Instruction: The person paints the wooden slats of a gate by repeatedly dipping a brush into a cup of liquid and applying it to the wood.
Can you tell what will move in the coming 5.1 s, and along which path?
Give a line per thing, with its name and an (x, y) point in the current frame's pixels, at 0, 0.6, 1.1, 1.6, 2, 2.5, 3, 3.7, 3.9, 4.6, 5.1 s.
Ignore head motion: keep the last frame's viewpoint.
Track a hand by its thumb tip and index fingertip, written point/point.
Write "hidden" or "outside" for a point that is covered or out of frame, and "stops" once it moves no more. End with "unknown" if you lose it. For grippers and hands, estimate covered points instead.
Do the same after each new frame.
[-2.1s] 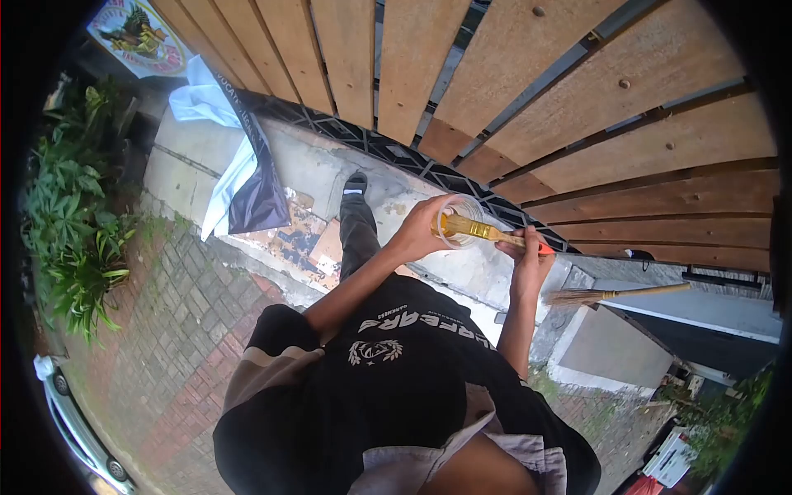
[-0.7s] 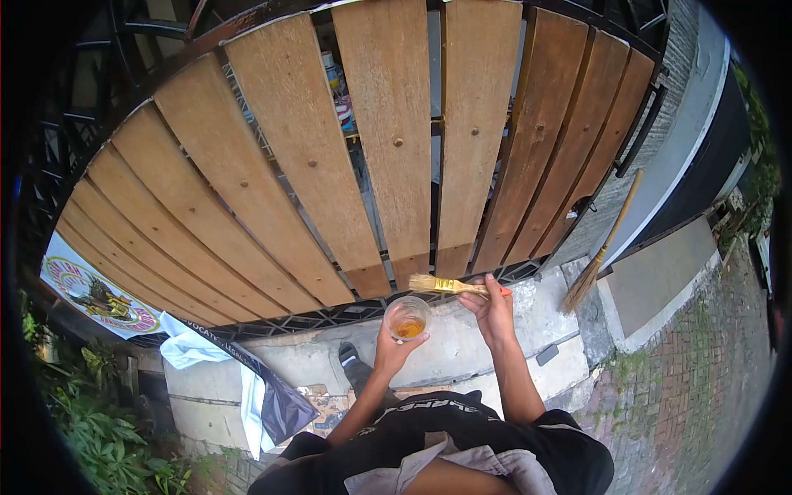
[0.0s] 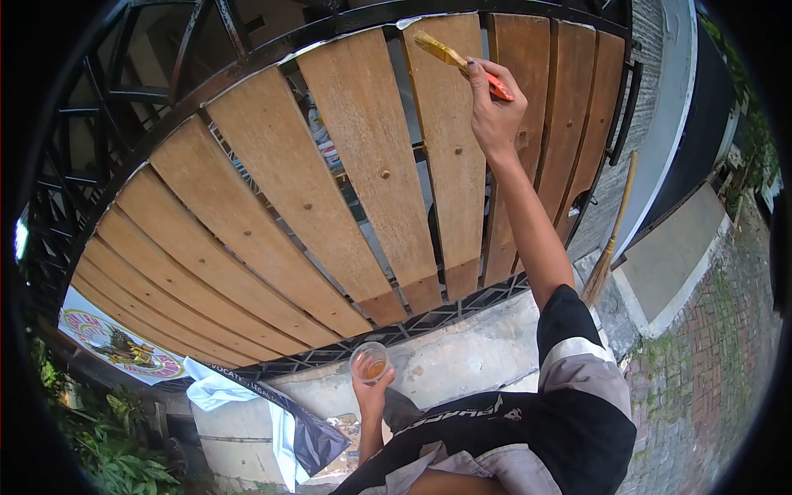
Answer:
clear plastic cup: (370, 364) (356, 354) (359, 352) (361, 355) (365, 351) (364, 354) stops
paintbrush with orange-tipped handle: (464, 66) (442, 60) (445, 61) (481, 54) (455, 79) (467, 87) (475, 91) (449, 89) (462, 165) (457, 147) (456, 141)
left hand: (393, 372)/(363, 353) (379, 362)/(349, 344) (382, 359)/(352, 342) (383, 362)/(354, 344) (387, 359)/(358, 340) (387, 362)/(357, 344) stops
right hand: (474, 65)/(472, 62) (444, 68)/(450, 61) (444, 84)/(445, 73) (475, 71)/(480, 64) (453, 106)/(458, 99) (463, 108)/(468, 99) (475, 102)/(481, 96) (457, 99)/(455, 88) (454, 162)/(457, 158) (448, 153)/(448, 149) (454, 143)/(450, 137)

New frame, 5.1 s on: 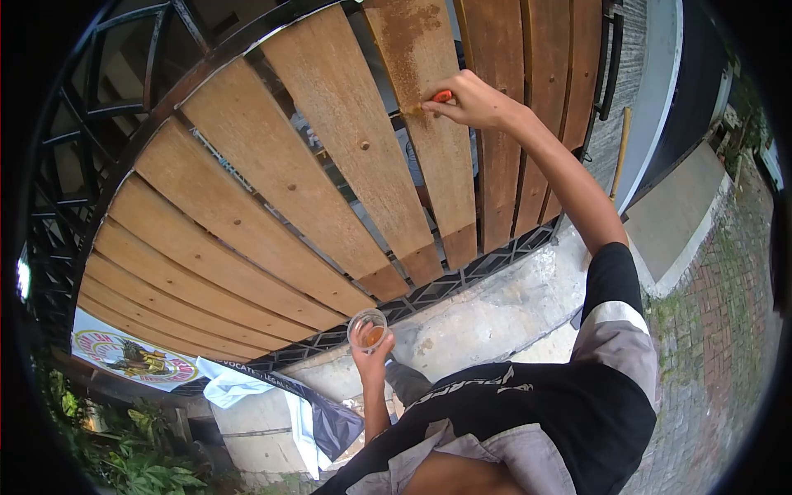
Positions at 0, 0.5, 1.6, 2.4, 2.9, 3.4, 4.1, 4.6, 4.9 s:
paintbrush with orange-tipped handle: (429, 103) (422, 10) (418, 18) (414, 55) (442, 176) (428, 73) (443, 39) (438, 71) (463, 49)
right hand: (426, 105)/(422, 100) outside (432, 12)/(428, 15) (410, 42)/(416, 37) (437, 169)/(442, 168) (430, 89)/(433, 81) (429, 38)/(432, 28) (435, 78)/(433, 69) (480, 44)/(473, 44)

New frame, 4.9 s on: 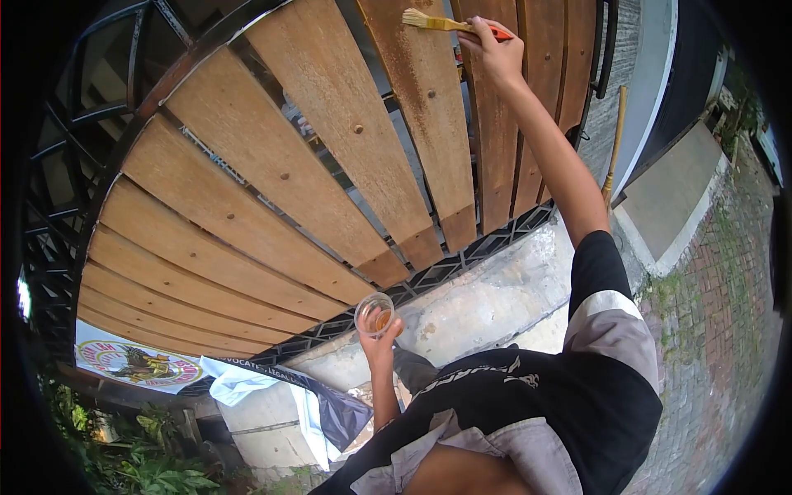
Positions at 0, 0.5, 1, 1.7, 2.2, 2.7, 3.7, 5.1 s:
clear plastic cup: (375, 314) (379, 315) (379, 319) (390, 310) (379, 316) (385, 311) (412, 321) (415, 308)
paintbrush with orange-tipped handle: (457, 26) (464, 10) (436, 59) outside outside (443, 70) (405, 304) (420, 300)
left hand: (399, 322)/(369, 306) (403, 323)/(374, 306) (400, 326)/(371, 309) (410, 317)/(381, 302) (403, 322)/(372, 307) (409, 318)/(374, 300) (431, 329)/(398, 307) (435, 319)/(402, 295)
right hand: (475, 20)/(467, 21) (459, 5)/outside (429, 70)/(428, 63) outside outside (436, 41)/(444, 54) (394, 298)/(406, 298) (421, 289)/(424, 292)

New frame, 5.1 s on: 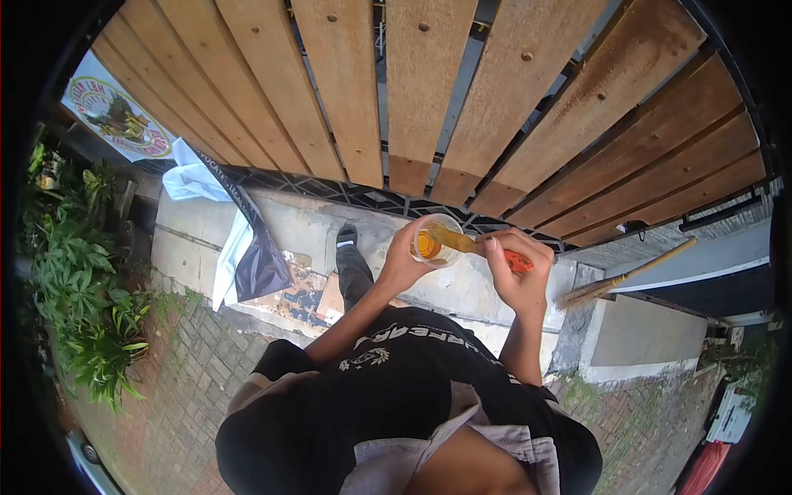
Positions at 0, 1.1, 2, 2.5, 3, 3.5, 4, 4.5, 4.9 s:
clear plastic cup: (436, 240) (445, 259) (408, 217) (416, 210) (404, 209) stops
paintbrush with orange-tipped handle: (478, 247) (478, 253) (711, 86) (712, 85) (725, 88) (620, 146) (659, 96) (695, 71) (566, 171)
left hand: (445, 264)/(434, 219) (446, 280)/(448, 238) (424, 246)/(408, 200) (431, 238)/(416, 193) (421, 236)/(404, 193) (420, 244)/(405, 200) (415, 242)/(399, 198) (418, 236)/(400, 192) (416, 241)/(399, 198)
right hand: (487, 239)/(487, 244) (491, 224)/(481, 244) (717, 96)/(715, 94) (720, 91)/(719, 91) (737, 91)/(735, 90) (622, 139)/(623, 144) (646, 110)/(651, 107) (685, 80)/(692, 75) (564, 170)/(568, 168)

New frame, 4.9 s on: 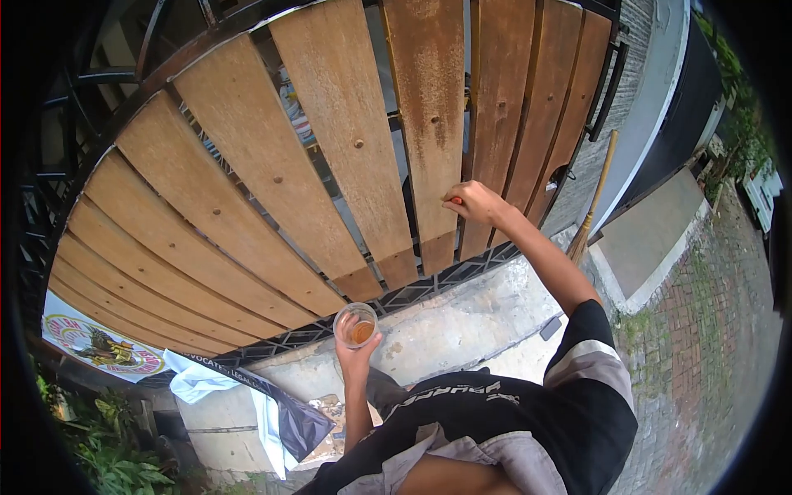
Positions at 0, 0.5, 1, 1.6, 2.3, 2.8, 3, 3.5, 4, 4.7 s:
paintbrush with orange-tipped handle: (452, 200) (449, 103) (442, 141) (450, 68) (449, 32) (447, 42) (456, 20) (439, 30) (488, 14) (427, 23)
right hand: (449, 201)/(452, 196) (452, 120)/(454, 110) (447, 159)/(449, 154) (447, 77)/(448, 68) (459, 30)/(455, 25) (453, 41)/(451, 35) (464, 27)/(464, 18) (434, 39)/(434, 30) (497, 13)/(493, 10) (428, 29)/(430, 18)

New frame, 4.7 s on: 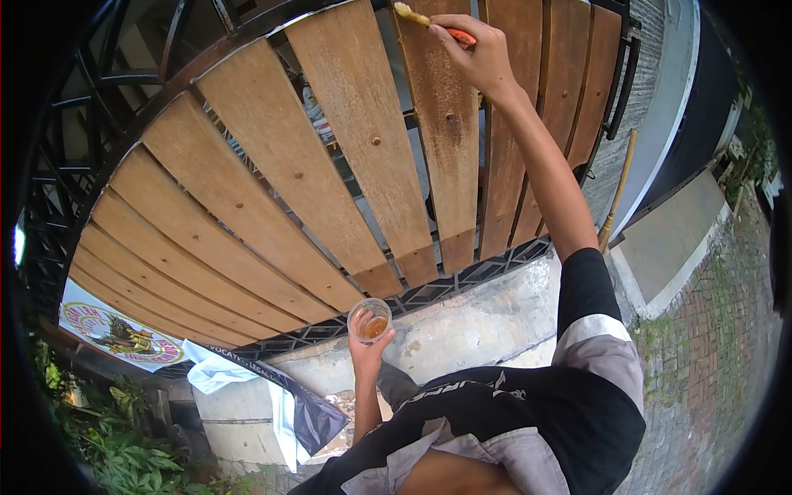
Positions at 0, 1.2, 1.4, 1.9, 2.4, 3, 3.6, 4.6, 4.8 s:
clear plastic cup: (370, 322) (374, 324) (367, 327) (369, 333) (387, 338) (416, 338) (418, 335) (421, 335) (425, 339)
paintbrush with orange-tipped handle: (432, 24) (473, 66) (468, 204) (483, 82) (470, 295) (436, 333) stops
left hand: (393, 333)/(362, 309) (397, 337)/(367, 313) (391, 339)/(358, 315) (391, 346)/(360, 321) (408, 350)/(376, 327) (428, 352)/(400, 324) (429, 350)/(405, 320) (432, 349)/(408, 319) (435, 353)/(413, 322)
right hand: (433, 29)/(435, 19) (477, 76)/(478, 70) (468, 208)/(469, 205) (477, 105)/(479, 96) (478, 279)/(475, 290) (438, 320)/(443, 323) (442, 319)/(447, 321) (436, 316)/(442, 322) (435, 308)/(442, 322)

